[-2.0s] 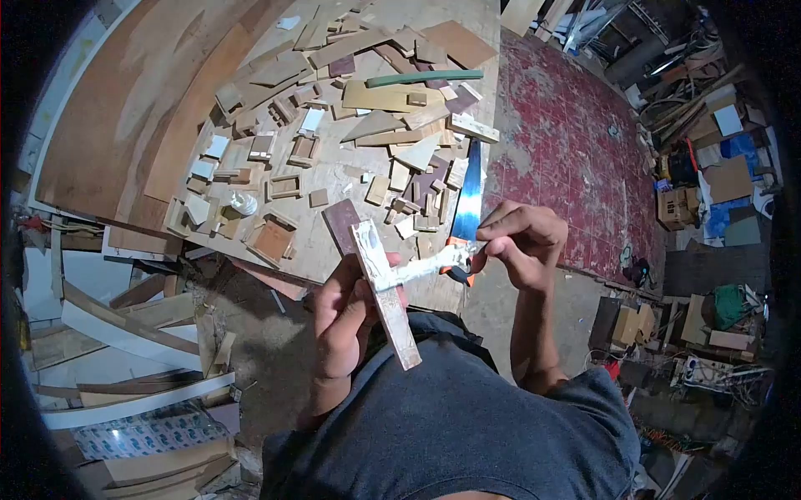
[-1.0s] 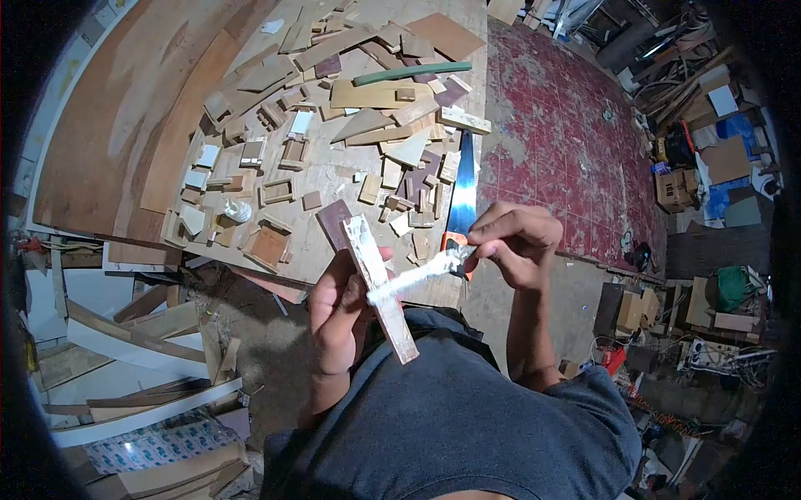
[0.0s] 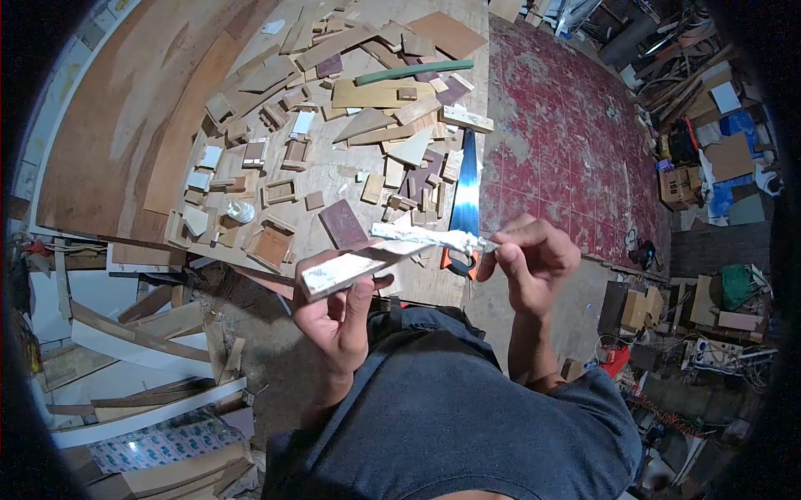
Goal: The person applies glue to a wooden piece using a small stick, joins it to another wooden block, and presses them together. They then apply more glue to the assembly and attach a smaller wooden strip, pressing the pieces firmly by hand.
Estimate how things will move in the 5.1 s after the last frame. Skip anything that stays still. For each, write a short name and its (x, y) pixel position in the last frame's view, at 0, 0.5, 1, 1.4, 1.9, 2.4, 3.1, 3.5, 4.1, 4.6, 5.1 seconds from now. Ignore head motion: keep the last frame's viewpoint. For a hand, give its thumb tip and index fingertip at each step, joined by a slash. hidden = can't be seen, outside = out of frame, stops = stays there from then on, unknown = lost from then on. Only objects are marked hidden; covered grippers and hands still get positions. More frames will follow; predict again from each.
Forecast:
narrow wooden strip: (359, 265) (363, 249) (363, 247) (375, 249) (381, 252) (365, 263) (376, 275) (387, 285) stops
glue-coated small stick: (433, 237) (405, 274) (431, 244) (425, 239) (427, 259) (458, 266) (426, 273) (422, 273) (422, 295) (416, 284) (419, 293)
left hand: (363, 279)/(349, 256) (362, 269)/(336, 257) (369, 265)/(342, 254) (381, 281)/(348, 264) (373, 281)/(349, 261) (346, 281)/(332, 234) (352, 267)/(376, 219) (361, 270)/(397, 229) (359, 279)/(389, 231) (356, 287)/(385, 233) (362, 279)/(386, 229)
right hand: (499, 242)/(496, 240) (459, 300)/(467, 295) (492, 267)/(486, 276) (475, 265)/(485, 256) (482, 272)/(490, 260) (508, 254)/(506, 243) (480, 237)/(474, 245) (469, 255)/(469, 242) (469, 273)/(470, 263) (467, 269)/(466, 256) (467, 268)/(465, 255)

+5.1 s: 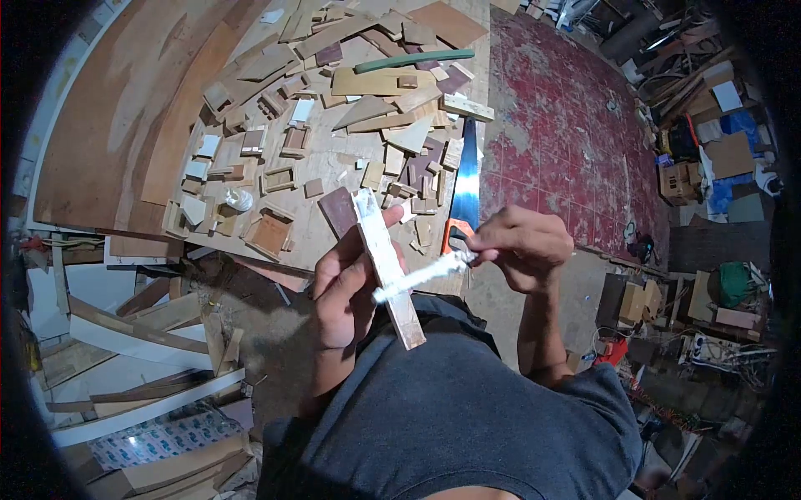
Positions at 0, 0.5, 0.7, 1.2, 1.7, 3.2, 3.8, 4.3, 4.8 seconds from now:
narrow wooden strip: (388, 269) (376, 261) (372, 256) (361, 250) (359, 245) (381, 264) (378, 268) (384, 281) (380, 277)
glue-coated small stick: (424, 275) (422, 280) (430, 243) (441, 228) (438, 249) (431, 270) (426, 277) (420, 249) (420, 250)
left hand: (366, 260)/(390, 210) (351, 256)/(374, 201) (347, 259)/(366, 197) (353, 265)/(347, 196) (352, 260)/(339, 199) (356, 256)/(380, 212) (357, 259)/(375, 211) (362, 279)/(369, 220) (358, 268)/(368, 216)
right hand: (473, 250)/(471, 236) (469, 249)/(465, 238) (481, 223)/(475, 213) (499, 215)/(489, 209) (492, 229)/(484, 224) (487, 258)/(492, 246) (481, 262)/(481, 249) (474, 236)/(475, 223) (472, 236)/(471, 225)

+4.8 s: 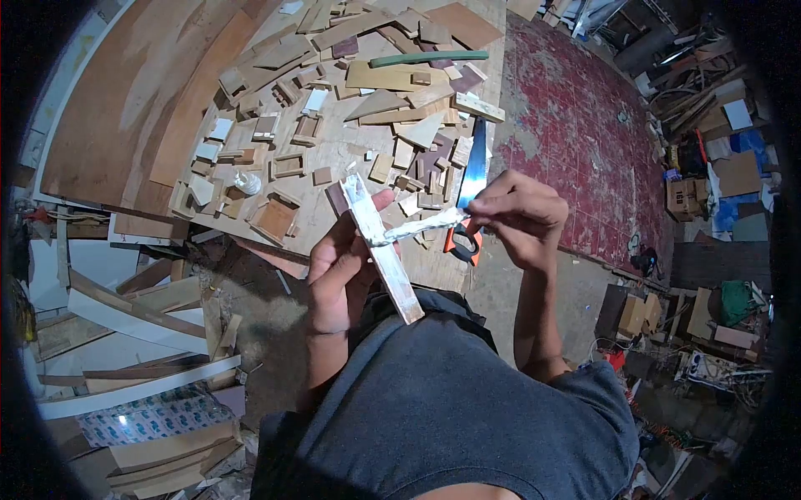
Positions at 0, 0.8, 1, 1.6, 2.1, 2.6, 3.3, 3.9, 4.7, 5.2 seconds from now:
narrow wooden strip: (382, 249) (355, 234) (327, 232) (221, 247) (212, 292) (211, 304) (213, 313) (224, 281) (358, 220) (377, 207)
glue-coated small stick: (423, 225) (421, 258) (390, 241) (281, 197) (235, 175) (239, 176) (237, 174) (248, 187) (413, 240) (433, 222)
left hand: (360, 236)/(375, 191) (338, 233)/(345, 189) (313, 234)/(321, 187) (207, 248)/(213, 224) (195, 295)/(203, 283) (199, 308)/(205, 294) (202, 314)/(207, 301) (208, 285)/(213, 266) (333, 205)/(361, 181) (356, 191)/(381, 168)
right hand: (474, 215)/(474, 202) (467, 234)/(463, 224) (431, 218)/(425, 208) (305, 175)/(305, 177) (243, 172)/(244, 169) (239, 175)/(244, 173) (236, 165)/(243, 166) (265, 163)/(268, 171) (469, 219)/(471, 213) (487, 206)/(489, 201)

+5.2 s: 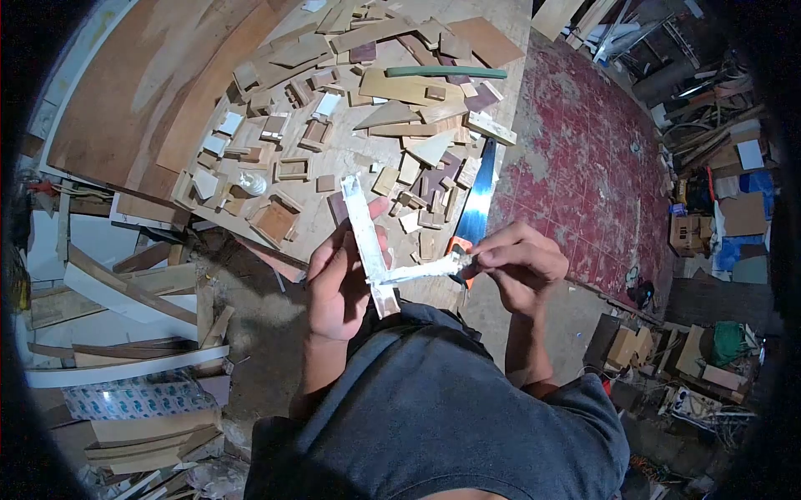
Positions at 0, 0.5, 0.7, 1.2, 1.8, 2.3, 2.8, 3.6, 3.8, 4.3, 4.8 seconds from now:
narrow wooden strip: (369, 246) (364, 248) (357, 243) (331, 246) (352, 262) (363, 251) (363, 251) (368, 243) (370, 237) (367, 238) (363, 239)
glue-coated small stick: (422, 270) (418, 265) (425, 290) (456, 233) (430, 234) (417, 251) (432, 227) (427, 219) (407, 248) (434, 213) (436, 214)
left hand: (348, 231)/(377, 204) (343, 236)/(364, 201) (341, 240)/(361, 204) (314, 264)/(300, 222) (349, 277)/(317, 251) (363, 264)/(334, 242) (367, 263)/(339, 241) (373, 257)/(343, 235) stops
right hand: (479, 259)/(482, 255) (478, 252)/(477, 247) (482, 261)/(481, 262) (514, 258)/(513, 250) (457, 278)/(467, 276) (462, 279)/(466, 271) (465, 267)/(473, 262) (462, 257)/(473, 250) (446, 282)/(456, 274) (468, 250)/(476, 247) (476, 251)/(483, 247)

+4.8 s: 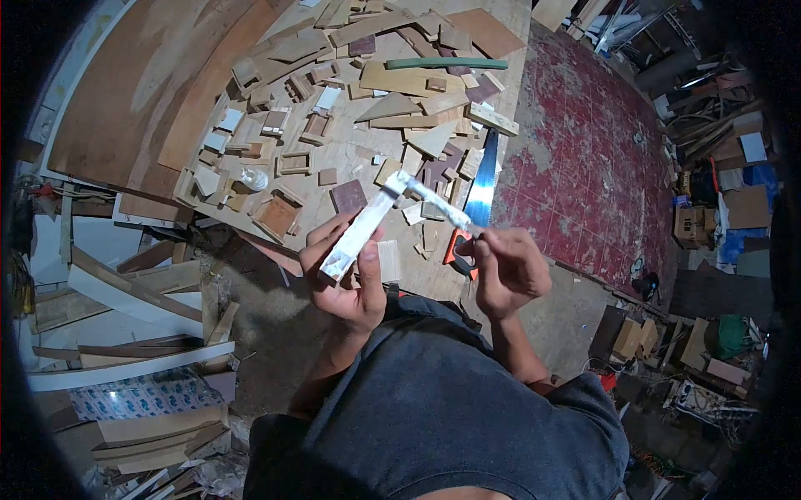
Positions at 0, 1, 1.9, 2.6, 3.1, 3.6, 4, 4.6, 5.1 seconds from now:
narrow wooden strip: (363, 229) (370, 215) (368, 214) (368, 214) (368, 230) (327, 229) (267, 266) (238, 282) (264, 253)
glue-coated small stick: (437, 203) (430, 200) (389, 250) (370, 288) (420, 201) (387, 234) (247, 171) (248, 174) (251, 178)
left hand: (370, 244)/(342, 224) (373, 230)/(348, 212) (368, 235)/(343, 219) (373, 232)/(339, 214) (369, 247)/(341, 230) (327, 249)/(304, 235) (264, 276)/(260, 269) (235, 287)/(231, 284) (252, 258)/(250, 249)
right hand: (479, 240)/(485, 236) (467, 239)/(477, 229) (440, 283)/(445, 274) (431, 309)/(436, 305) (458, 243)/(464, 234) (422, 260)/(430, 257) (261, 170)/(264, 164) (249, 180)/(250, 169) (377, 261)/(405, 254)

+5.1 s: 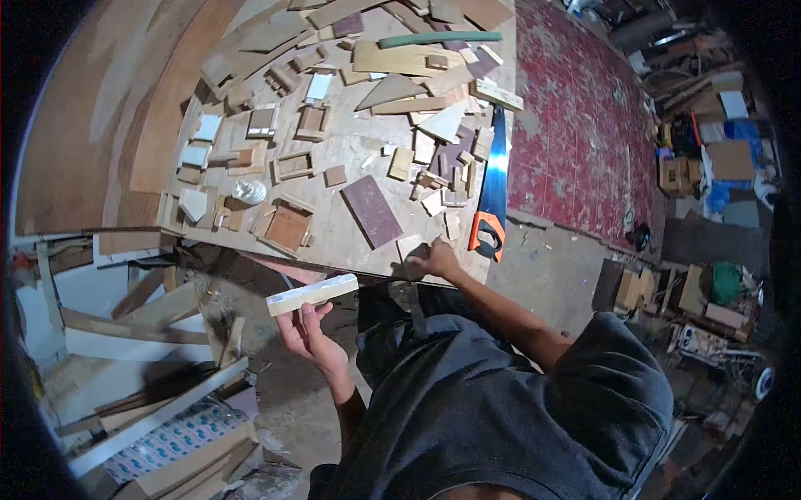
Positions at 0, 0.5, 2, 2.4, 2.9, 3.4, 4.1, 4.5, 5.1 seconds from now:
narrow wooden strip: (313, 295) (377, 298) (571, 308) (584, 332) (598, 345) (596, 348) (595, 326) (587, 311) (597, 306)
flat pale wooden block: (413, 255) (423, 255) (586, 308) (584, 342) (582, 348) (586, 349) (581, 343) (549, 350) (556, 344)
left hand: (301, 306)/(291, 293) (364, 308)/(345, 285) (572, 319)/(581, 290) (584, 328)/(598, 318) (598, 348)/(617, 346) (596, 349)/(615, 342) (595, 343)/(603, 320) (559, 348)/(575, 311) (569, 329)/(585, 301)
right hand: (408, 262)/(433, 248) (425, 264)/(423, 259) (614, 313)/(607, 288) (608, 332)/(624, 317) (597, 346)/(617, 339) (597, 342)/(622, 340) (596, 343)/(621, 353) (607, 339)/(641, 286) (608, 318)/(621, 290)

